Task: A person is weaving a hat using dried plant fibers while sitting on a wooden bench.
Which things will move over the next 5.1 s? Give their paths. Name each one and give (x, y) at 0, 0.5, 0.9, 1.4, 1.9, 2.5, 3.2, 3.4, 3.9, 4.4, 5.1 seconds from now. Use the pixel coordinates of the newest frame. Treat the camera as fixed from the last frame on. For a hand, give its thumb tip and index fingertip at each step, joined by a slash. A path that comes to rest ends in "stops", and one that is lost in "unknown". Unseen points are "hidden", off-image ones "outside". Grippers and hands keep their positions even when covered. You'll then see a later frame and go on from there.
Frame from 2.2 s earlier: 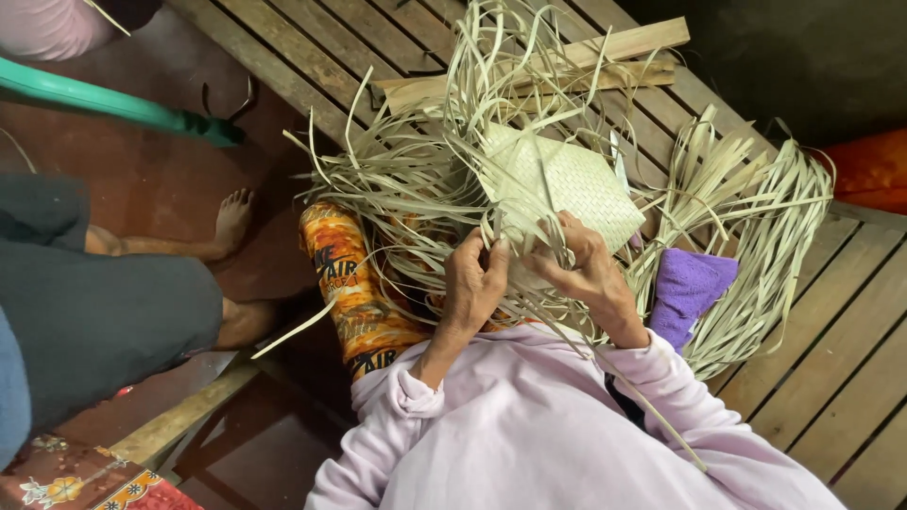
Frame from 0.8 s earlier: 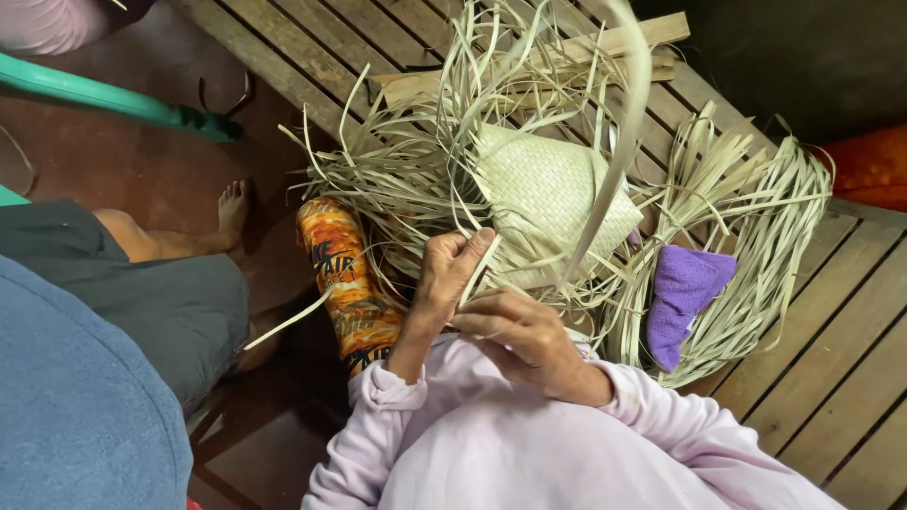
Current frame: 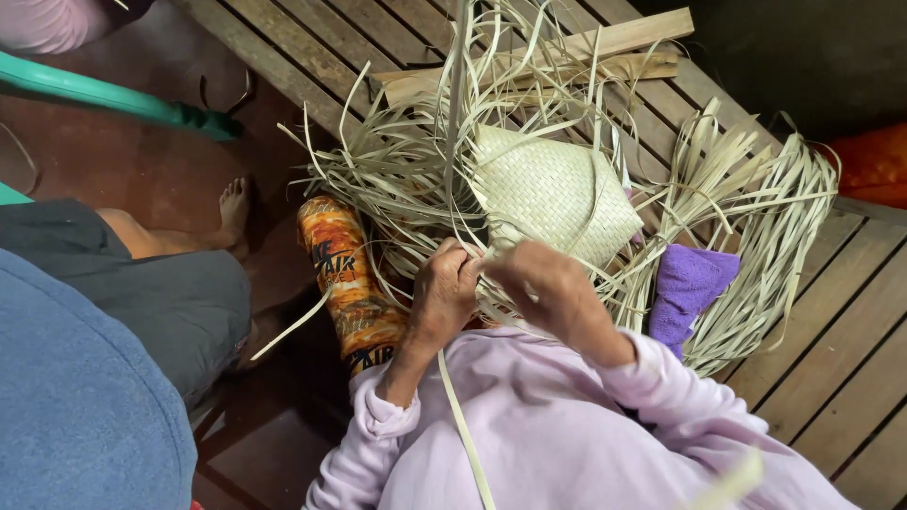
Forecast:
left hand: (475, 259)/(477, 269) (472, 261)/(479, 260) (475, 259)/(482, 260) (478, 256)/(480, 260) (486, 259)/(481, 262) (482, 251)/(484, 258) (487, 248)/(491, 257) (489, 246)/(491, 254) (503, 249)/(495, 257) (498, 254)/(494, 269) (487, 234)/(488, 227)
right hand: (489, 288)/(483, 288) (493, 267)/(487, 273) (500, 299)/(509, 301) (518, 289)/(523, 286) (465, 227)/(465, 245) (466, 233)/(482, 225) (527, 293)/(541, 296) (528, 272)/(539, 263) (487, 222)/(482, 234) (543, 79)/(546, 76) (500, 225)/(499, 223)

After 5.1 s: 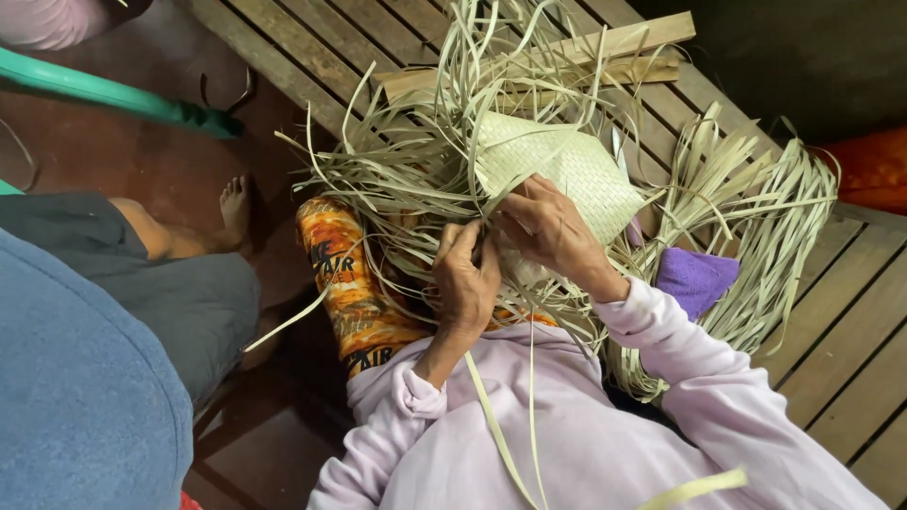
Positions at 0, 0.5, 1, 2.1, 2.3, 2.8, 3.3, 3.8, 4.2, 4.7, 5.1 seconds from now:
left hand: (488, 233)/(488, 226) (499, 233)/(490, 230) (485, 239)/(483, 242) (478, 225)/(487, 245) (484, 218)/(489, 243) (468, 239)/(472, 247) (470, 242)/(473, 253) (479, 247)/(491, 247) (489, 245)/(494, 254) (495, 250)/(501, 256) (501, 252)/(498, 259)
right hand: (500, 225)/(499, 223) (501, 231)/(494, 225) (496, 239)/(495, 230) (726, 197)/(727, 197) (500, 385)/(506, 382) (506, 231)/(494, 229) (484, 239)/(473, 230) (504, 251)/(502, 251) (502, 275)/(499, 270) (527, 264)/(524, 277) (491, 215)/(494, 233)

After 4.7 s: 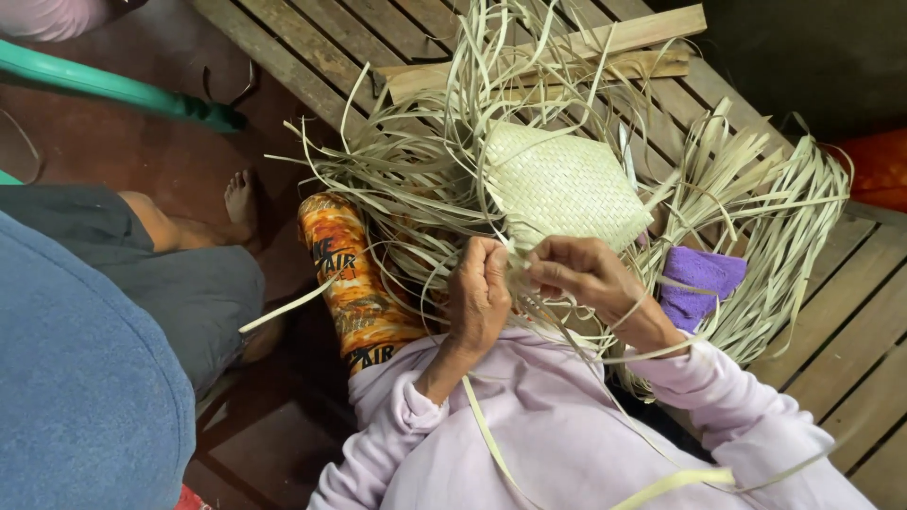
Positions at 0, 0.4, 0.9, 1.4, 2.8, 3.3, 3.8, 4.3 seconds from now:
right hand: (529, 264)/(526, 277) (493, 216)/(496, 234) (494, 216)/(494, 207) (523, 249)/(521, 245) (535, 263)/(540, 262) (528, 276)/(536, 266) (532, 243)/(533, 260) (530, 242)/(531, 260)

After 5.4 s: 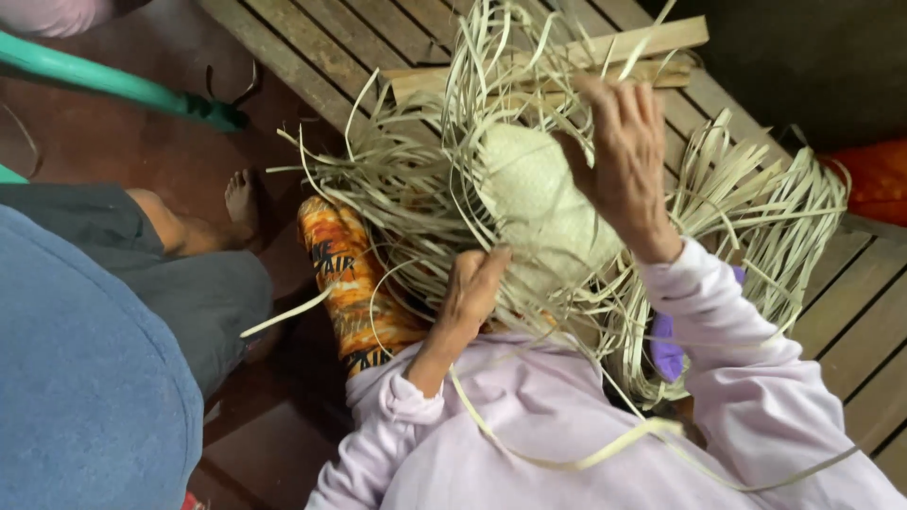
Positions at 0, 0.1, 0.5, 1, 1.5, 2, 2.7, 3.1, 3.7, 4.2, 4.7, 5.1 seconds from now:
partly woven straw hat: (547, 198) (553, 195) (551, 191) (548, 190) (554, 189) (566, 188) (558, 188) (557, 183) (551, 186) (552, 184) (560, 186) (558, 187)
left hand: (508, 246)/(487, 282) (503, 243)/(500, 275) (507, 236)/(491, 249) (494, 239)/(489, 242) (496, 239)/(485, 240) (526, 237)/(516, 252) (492, 213)/(482, 254) (495, 241)/(489, 261) (474, 247)/(473, 258) (478, 248)/(489, 247) (493, 247)/(498, 254) (496, 247)/(499, 257)
right hand: (550, 133)/(574, 93) (527, 188)/(521, 172) (507, 242)/(504, 234) (510, 237)/(503, 229) (511, 245)/(511, 233) (532, 250)/(532, 246) (588, 275)/(554, 276) (530, 265)/(520, 254) (522, 262)/(516, 258) (491, 263)/(487, 263) (544, 297)/(545, 305) (525, 284)/(526, 283)

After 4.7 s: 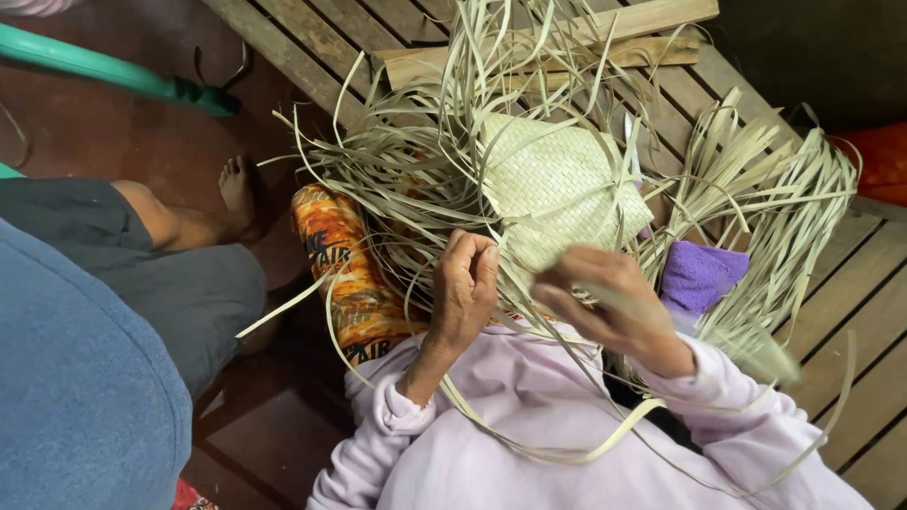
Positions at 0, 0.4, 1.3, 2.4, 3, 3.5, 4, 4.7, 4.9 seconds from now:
left hand: (490, 248)/(495, 255) (492, 248)/(496, 258) (490, 240)/(494, 257) (505, 251)/(501, 251) (496, 243)/(506, 249) (495, 237)/(501, 256) (502, 234)/(507, 250) (511, 229)/(511, 249) (501, 226)/(503, 246)
right hand: (542, 303)/(543, 310) (523, 288)/(524, 286) (504, 248)/(505, 238) (504, 228)/(511, 242) (524, 239)/(516, 211) (519, 240)/(528, 231) (498, 221)/(506, 216) (681, 133)/(698, 126) (748, 99)/(833, 55)

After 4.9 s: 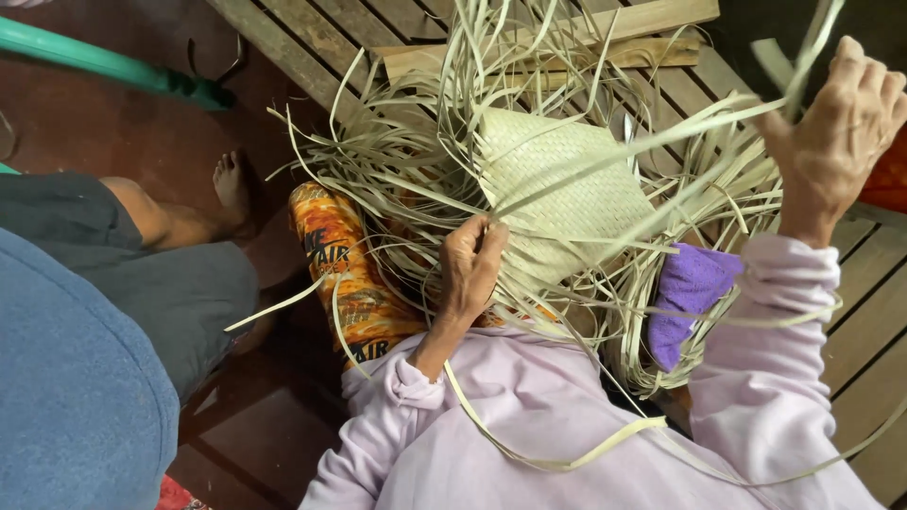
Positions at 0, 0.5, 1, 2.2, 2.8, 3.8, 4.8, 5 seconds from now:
left hand: (501, 227)/(503, 246) (499, 217)/(515, 239) (479, 208)/(482, 257) (492, 216)/(494, 229) (493, 219)/(480, 245) (475, 241)/(486, 234) (492, 233)/(497, 244) (502, 236)/(504, 248)
right hand: (748, 102)/(834, 59) (511, 228)/(498, 210) (524, 267)/(529, 270) (527, 251)/(524, 231) (585, 260)/(567, 260) (490, 236)/(488, 229) (532, 251)/(531, 259) (518, 234)/(514, 251)

